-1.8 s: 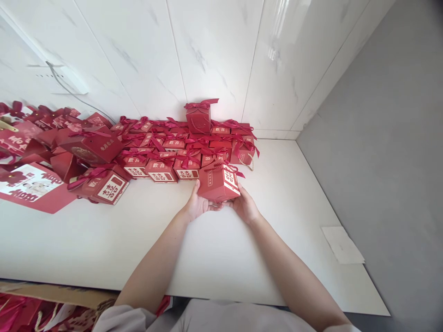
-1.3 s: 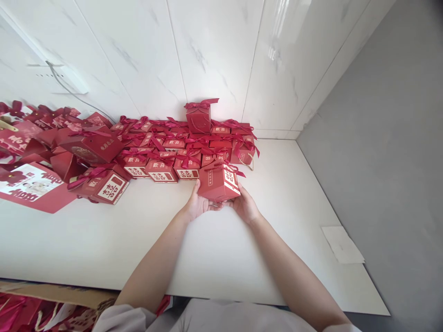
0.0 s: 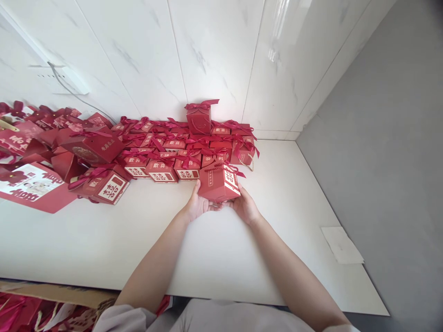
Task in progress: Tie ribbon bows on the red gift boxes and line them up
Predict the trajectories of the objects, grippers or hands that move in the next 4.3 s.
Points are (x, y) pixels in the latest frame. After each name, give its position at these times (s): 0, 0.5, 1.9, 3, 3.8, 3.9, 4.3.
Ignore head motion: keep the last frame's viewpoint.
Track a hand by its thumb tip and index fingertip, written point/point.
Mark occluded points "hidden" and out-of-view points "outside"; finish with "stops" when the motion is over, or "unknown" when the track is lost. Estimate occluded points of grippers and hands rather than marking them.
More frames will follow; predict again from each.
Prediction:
red gift box with white label, ribbon bow and cord handles: (219, 184) (220, 183) (219, 183) (222, 189) (217, 192) (215, 196) (221, 204)
left hand: (198, 179)/(223, 187) (198, 179)/(224, 188) (199, 179)/(222, 187) (207, 190)/(218, 184) (205, 185)/(207, 172) (204, 185)/(209, 174) (204, 203)/(203, 175)
right hand: (238, 183)/(226, 186) (238, 183)/(226, 186) (237, 183)/(226, 186) (240, 182)/(229, 183) (249, 185)/(244, 184) (247, 184)/(244, 182) (251, 182)/(242, 184)

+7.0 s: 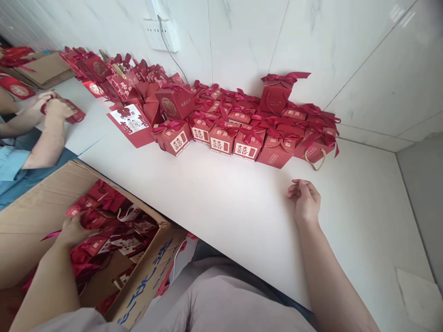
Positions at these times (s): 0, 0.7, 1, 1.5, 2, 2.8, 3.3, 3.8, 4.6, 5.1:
red gift box with white label, ribbon bow and cord handles: (87, 236) (82, 209) (84, 214) (84, 214) hidden hidden hidden hidden hidden hidden
red gift box with gold lettering and ribbon bow: (278, 148) (278, 148) (278, 148) (272, 144) (273, 153) (273, 190) (274, 192) (275, 194) (274, 195) (273, 202)
left hand: (109, 222)/(92, 211) (124, 209)/(91, 196) unknown
right hand: (301, 180)/(293, 183) (294, 177)/(286, 181) (292, 175)/(284, 180) (280, 144)/(281, 136) (282, 142)/(289, 135) (318, 186)/(305, 180) (297, 200)/(298, 201) (297, 205)/(300, 210) (292, 208)/(298, 216) (295, 205)/(296, 214)

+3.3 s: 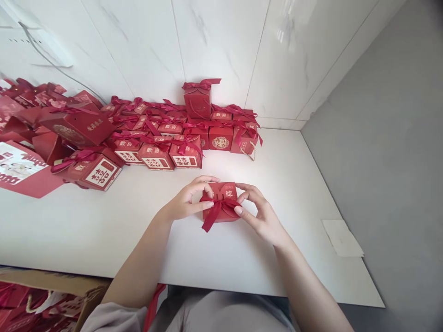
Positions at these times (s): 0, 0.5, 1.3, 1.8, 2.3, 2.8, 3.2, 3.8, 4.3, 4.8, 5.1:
red gift box with gold lettering and ribbon bow: (221, 202) (221, 204) (221, 205) (222, 213) (222, 214) (225, 213) (227, 211) stops
left hand: (213, 202)/(210, 201) (216, 194)/(210, 195) (211, 227)/(210, 245) (203, 221)/(200, 236) (205, 224)/(202, 239) (205, 217)/(200, 228) (206, 214)/(202, 224) (208, 220)/(206, 232) (212, 226)/(205, 236) (212, 226)/(206, 237) (205, 209)/(206, 204)
right hand: (236, 206)/(239, 206) (236, 212)/(241, 215) (233, 217)/(241, 222) (235, 212)/(239, 221) (236, 218)/(235, 225) (241, 206)/(246, 223) (242, 201)/(248, 218) (242, 201)/(241, 214) (239, 203)/(248, 217) (245, 198)/(245, 214) (245, 199)/(247, 212)

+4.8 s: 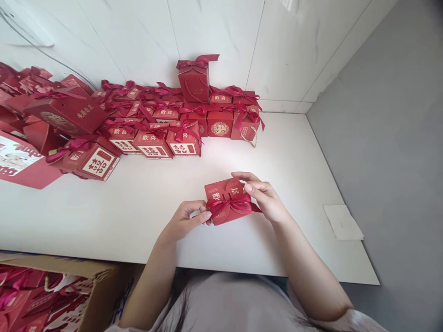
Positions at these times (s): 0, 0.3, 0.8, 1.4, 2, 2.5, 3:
red gift box with gold lettering and ribbon bow: (228, 201) (227, 201) (227, 199) (226, 201) (225, 202) (224, 207) (219, 198)
left hand: (211, 213)/(205, 224) (203, 197)/(204, 192) (218, 198)/(211, 198) (218, 191)/(218, 195) (218, 198)/(212, 203) (218, 203)/(208, 210) (214, 180)/(208, 194)
right hand: (244, 185)/(243, 201) (243, 186)/(246, 199) (255, 195)/(256, 204) (244, 209)/(249, 217) (243, 209)/(246, 216) (243, 212)/(247, 219) (240, 204)/(252, 211)

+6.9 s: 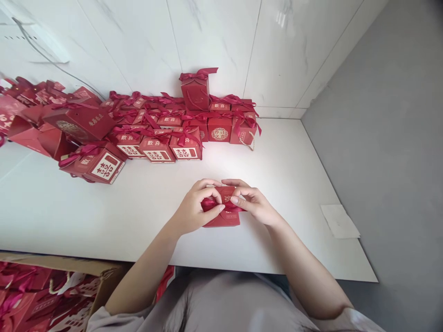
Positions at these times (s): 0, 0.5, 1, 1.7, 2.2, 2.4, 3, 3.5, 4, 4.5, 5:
red gift box with gold lettering and ribbon bow: (222, 206) (224, 195) stops
left hand: (222, 207)/(221, 207) (222, 194)/(222, 193) (222, 193)/(224, 192) (211, 185)/(208, 190) (211, 182)/(208, 188) (212, 182)/(209, 187) (208, 178)/(205, 183) (226, 190)/(222, 189) (224, 191)/(221, 192) (224, 190)/(221, 192) (226, 198)/(220, 192)
right hand: (232, 198)/(233, 207) (234, 185)/(238, 192) (236, 181)/(237, 188) (213, 232)/(206, 217) (209, 218)/(205, 196) (215, 211)/(208, 202) (229, 218)/(227, 214) (244, 181)/(240, 184) (242, 186)/(246, 186) (233, 225)/(230, 230) (250, 185)/(245, 189)

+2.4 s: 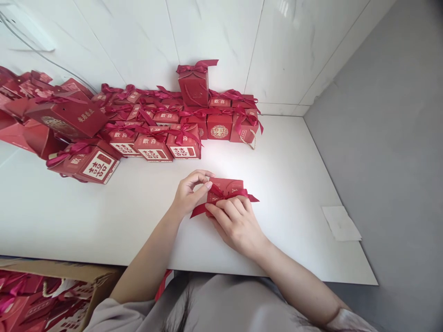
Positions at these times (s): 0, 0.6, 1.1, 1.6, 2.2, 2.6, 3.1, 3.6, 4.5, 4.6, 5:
left hand: (211, 184)/(208, 189) (208, 180)/(204, 185) (226, 192)/(222, 191) (224, 194)/(221, 194) (225, 193)/(221, 194) (227, 201)/(220, 194) (227, 203)/(220, 196) (227, 199)/(223, 198) (213, 191)/(209, 192) (213, 192)/(208, 193) (210, 184)/(205, 193)
right hand: (214, 215)/(207, 206) (229, 223)/(228, 219) (245, 183)/(241, 186) (244, 188)/(247, 188) (233, 230)/(230, 235) (253, 189)/(246, 192) (235, 197)/(235, 203) (233, 196)/(239, 203) (251, 178)/(246, 186) (253, 178)/(249, 191) (239, 193)/(246, 205)

